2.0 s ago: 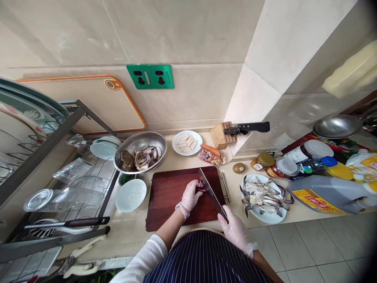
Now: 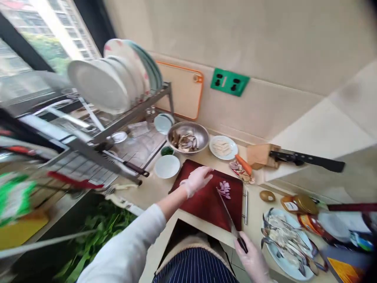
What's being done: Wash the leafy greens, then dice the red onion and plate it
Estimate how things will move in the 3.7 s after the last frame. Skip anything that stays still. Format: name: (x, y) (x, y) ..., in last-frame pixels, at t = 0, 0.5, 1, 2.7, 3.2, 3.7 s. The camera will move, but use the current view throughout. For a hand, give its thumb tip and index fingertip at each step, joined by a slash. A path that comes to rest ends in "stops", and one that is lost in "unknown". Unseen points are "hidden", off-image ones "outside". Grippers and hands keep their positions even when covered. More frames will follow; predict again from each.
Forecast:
steel cleaver with black handle: (229, 215) (229, 213) (231, 206) (229, 200) stops
red onion chunk: hidden hidden (233, 163) (219, 198) (218, 194) (217, 193)
right hand: (234, 238)/(235, 233) (244, 231)/(239, 225) (245, 225)/(240, 219) (244, 216)/(242, 217) (243, 215)/(242, 216) (238, 211)/(236, 213)

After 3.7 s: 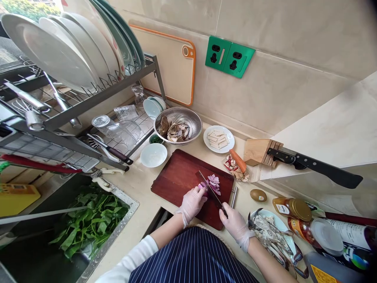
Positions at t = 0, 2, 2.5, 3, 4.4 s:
steel cleaver with black handle: (214, 193) (201, 218) (224, 211) hidden (216, 209)
red onion chunk: (203, 187) hidden (197, 192) (196, 193) (195, 195)
right hand: (221, 209)/(220, 210) (228, 234)/(221, 224) (234, 240)/(232, 235) unknown

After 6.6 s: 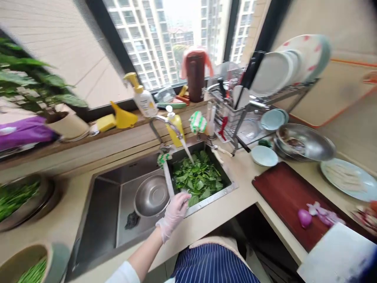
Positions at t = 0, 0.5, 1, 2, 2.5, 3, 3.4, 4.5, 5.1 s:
steel cleaver with black handle: hidden outside (352, 264) (329, 239) (327, 239) (321, 237) (343, 246) (339, 244) (343, 258)
chopped red onion: (326, 215) (326, 215) (326, 215) (326, 215) (326, 215) (326, 215) (326, 215) (326, 215) (333, 220)
red onion chunk: (305, 218) (305, 218) (308, 221) (300, 215) (298, 212) (299, 214) (312, 217) (312, 213) hidden
left hand: (186, 202)/(190, 198) (280, 222)/(290, 223) (304, 224)/(309, 215) (299, 216)/(299, 215) (296, 216)/(298, 216) (298, 217)/(300, 218) (306, 219)/(317, 215) (307, 206)/(306, 205) (330, 215)/(338, 212)

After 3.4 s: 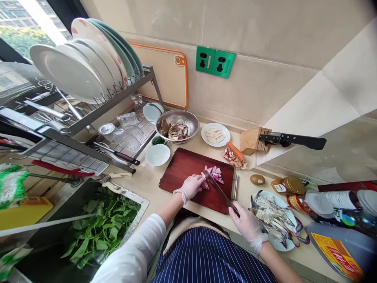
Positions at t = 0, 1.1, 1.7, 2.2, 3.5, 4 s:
steel cleaver with black handle: (221, 192) (218, 194) (221, 202) (224, 190) (233, 198) (234, 201)
left hand: (202, 190)/(207, 181) (199, 179)/(200, 177) (212, 174)/(215, 168) (207, 176)/(207, 167) (206, 186)/(207, 177) (206, 184)/(207, 181)
right hand: (231, 208)/(231, 206) (234, 213)/(233, 209) (242, 223)/(237, 214) (234, 206)/(233, 200) (240, 218)/(236, 216) (240, 221)/(236, 218)

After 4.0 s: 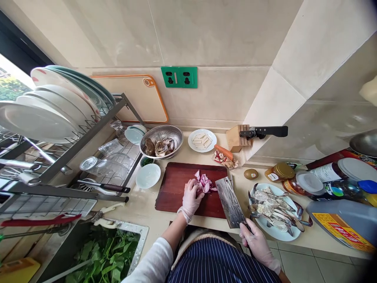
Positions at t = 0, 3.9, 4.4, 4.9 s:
left hand: (202, 193)/(202, 189) (132, 233)/(124, 220) outside unknown

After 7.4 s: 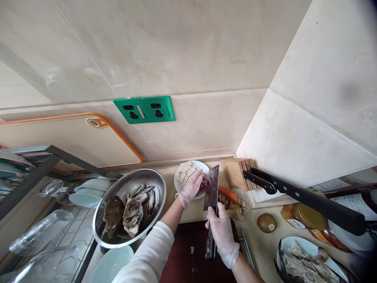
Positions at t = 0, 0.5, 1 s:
steel cleaver with black handle: (212, 193) (235, 236) outside
chopped red onion: (202, 184) (201, 188) (200, 192)
right hand: (209, 206)/(210, 205) (249, 271)/(251, 282) outside

